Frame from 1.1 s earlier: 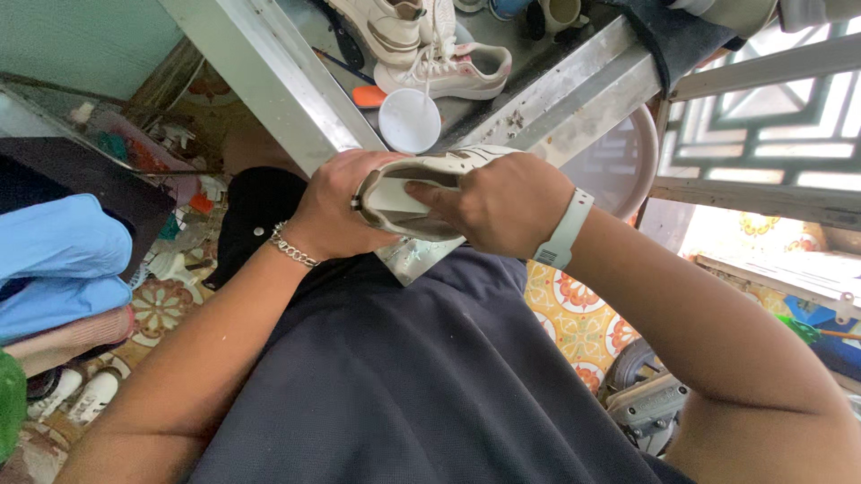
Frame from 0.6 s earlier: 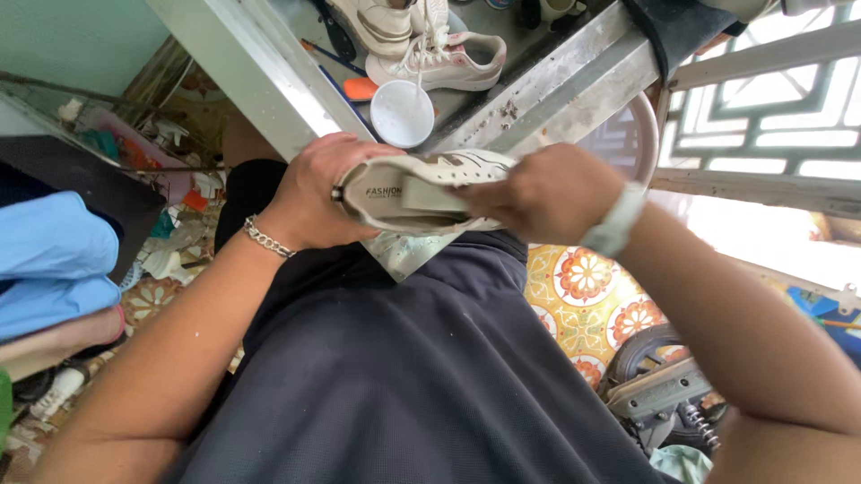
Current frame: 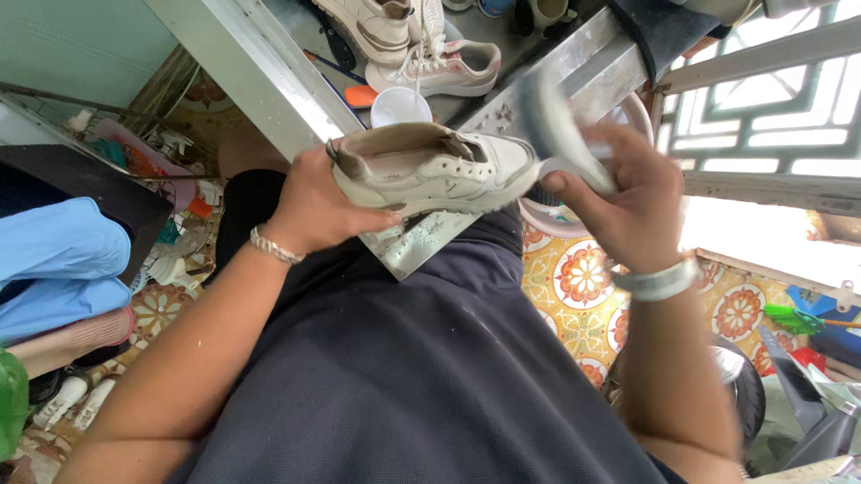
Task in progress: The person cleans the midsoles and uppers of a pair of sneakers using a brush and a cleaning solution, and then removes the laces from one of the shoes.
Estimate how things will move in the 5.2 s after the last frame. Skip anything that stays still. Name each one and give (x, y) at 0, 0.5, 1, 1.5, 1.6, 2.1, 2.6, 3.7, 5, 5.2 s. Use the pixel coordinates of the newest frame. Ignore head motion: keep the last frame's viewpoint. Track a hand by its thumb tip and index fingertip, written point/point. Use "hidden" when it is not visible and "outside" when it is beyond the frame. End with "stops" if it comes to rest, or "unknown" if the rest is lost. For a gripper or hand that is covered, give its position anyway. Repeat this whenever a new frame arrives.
white laceless sneaker: (437, 169) (424, 134) (267, 94) (241, 144) (245, 144) (347, 162) (420, 182) (427, 186) (420, 183) (418, 174)
white scrub brush: (562, 134) (480, 84) outside (440, 81) (445, 95) (468, 153) (456, 213) (471, 167) (461, 188) (440, 193)
left hand: (400, 220)/(385, 154) (421, 227)/(380, 159) (323, 184)/(317, 98) (281, 207)/(223, 129) (270, 215)/(166, 126) (351, 231)/(299, 176) (396, 271)/(399, 208) (387, 266)/(405, 215) (378, 261)/(394, 206) (375, 258)/(394, 204)
right hand: (543, 176)/(566, 138) (452, 159)/(475, 102) (414, 74)/outside (410, 113)/(412, 112) (407, 116)/(409, 113) (508, 178)/(490, 144) (468, 229)/(459, 212) (447, 210)/(450, 185) (445, 212)/(446, 185) (441, 212)/(452, 165)

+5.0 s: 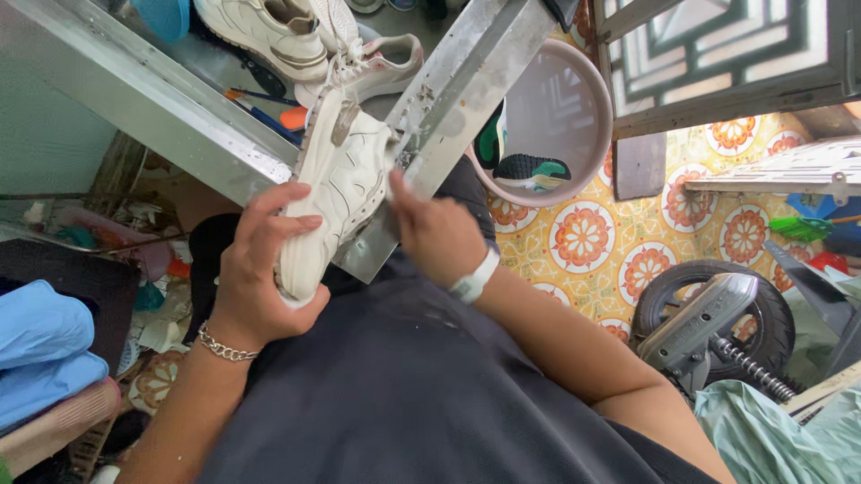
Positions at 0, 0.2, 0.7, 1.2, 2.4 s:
white laceless sneaker: (336, 192) (330, 184) (310, 183) (317, 176) (152, 136)
white scrub brush: (396, 186) (381, 196) (397, 152) (386, 156) (358, 13)
left hand: (321, 276)/(312, 221) (317, 273)/(310, 218) (285, 266)/(282, 208) (287, 260)/(283, 203) (53, 148)/(7, 100)
right hand: (387, 213)/(381, 187) (387, 213)/(384, 167) (421, 165)/(392, 143) (400, 173)/(383, 158) (382, 64)/(388, 3)

